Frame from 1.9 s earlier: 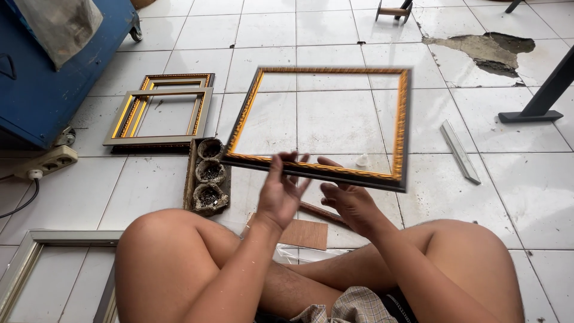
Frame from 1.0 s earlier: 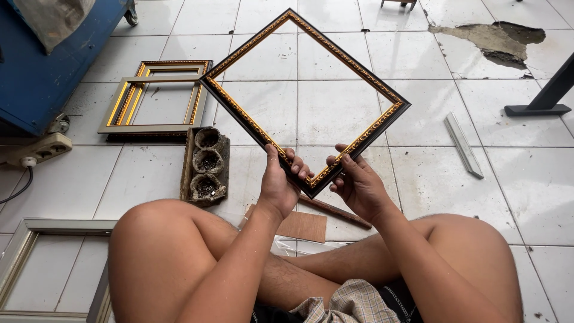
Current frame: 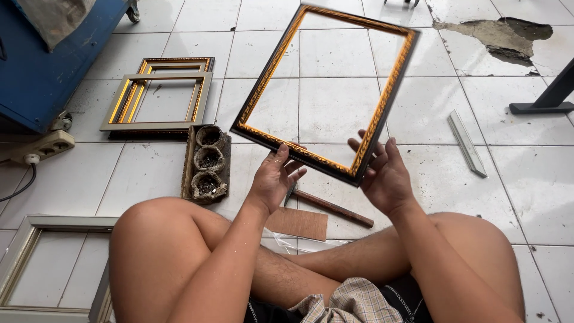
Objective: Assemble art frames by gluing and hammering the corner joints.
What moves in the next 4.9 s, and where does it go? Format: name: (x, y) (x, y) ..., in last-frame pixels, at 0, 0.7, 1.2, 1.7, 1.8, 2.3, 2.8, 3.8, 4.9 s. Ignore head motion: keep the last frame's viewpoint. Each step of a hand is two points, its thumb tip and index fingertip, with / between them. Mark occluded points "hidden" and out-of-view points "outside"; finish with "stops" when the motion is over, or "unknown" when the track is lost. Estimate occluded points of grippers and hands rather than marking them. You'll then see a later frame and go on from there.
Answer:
black and gold picture frame with grey back: (328, 92) (339, 105) (339, 93) (308, 131) (303, 112) (310, 99) (346, 86) (312, 124) (315, 106)
left hand: (285, 145)/(292, 145) (291, 138)/(299, 147) (334, 157)/(341, 143) (258, 139)/(274, 142) (254, 137)/(270, 138) (285, 140)/(301, 152) (328, 177)/(327, 145) (306, 168)/(272, 154) (269, 109)/(274, 135)
right hand: (390, 139)/(363, 132) (372, 146)/(365, 141) (360, 152)/(355, 139) (371, 159)/(362, 142) (391, 144)/(360, 137) (357, 149)/(347, 146) (346, 157)/(343, 148) (317, 175)/(316, 181) (328, 175)/(326, 181)

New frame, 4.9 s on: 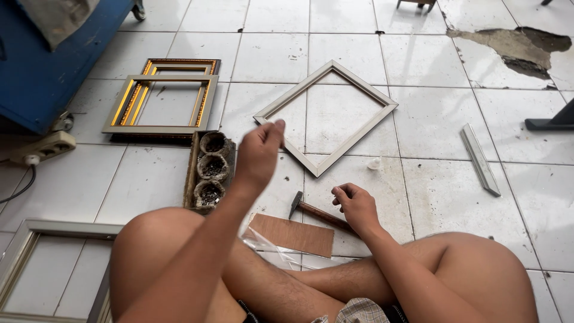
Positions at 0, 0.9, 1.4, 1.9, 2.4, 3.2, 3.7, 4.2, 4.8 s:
single small metal corner nail: hidden hidden hidden hidden hidden (286, 176) (338, 183) (333, 170) (326, 158)
left hand: (280, 123)/(283, 150) (133, 125)/(147, 123) (148, 113)/(164, 114) (148, 113)/(164, 115) (150, 114)/(165, 114) (274, 140)/(272, 139) (332, 189)/(338, 182) (332, 172)/(334, 168) (323, 157)/(326, 156)
right hand: (337, 188)/(334, 194) (216, 165)/(212, 166) (207, 162)/(208, 163) (235, 155)/(242, 154) (258, 164)/(259, 159) (282, 181)/(291, 174) (337, 185)/(349, 179) (333, 173)/(336, 169) (327, 162)/(332, 152)

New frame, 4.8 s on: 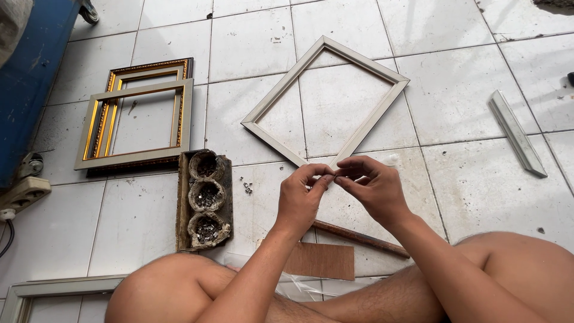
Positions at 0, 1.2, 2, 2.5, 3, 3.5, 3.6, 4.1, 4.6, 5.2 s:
small wooden-handled hammer: (353, 236) (353, 236) (353, 236) (353, 236) (353, 236) (353, 236) (353, 236) (353, 236) (330, 219) (357, 164)
left hand: (330, 175)/(334, 173) (329, 222)/(328, 200) (338, 227)/(331, 207) (338, 227)/(331, 207) (339, 227)/(332, 208) (338, 226)/(331, 208) (338, 227)/(331, 209) (336, 225)/(331, 206) (309, 205)/(309, 196) (311, 208)/(309, 204)
right hand: (335, 180)/(340, 165) (331, 171)/(327, 167) (329, 179)/(327, 173) (328, 178)/(326, 172) (328, 177)/(326, 172) (328, 177)/(326, 172) (328, 177)/(326, 172) (328, 178)/(327, 168) (335, 234)/(343, 225) (358, 203)/(366, 186)

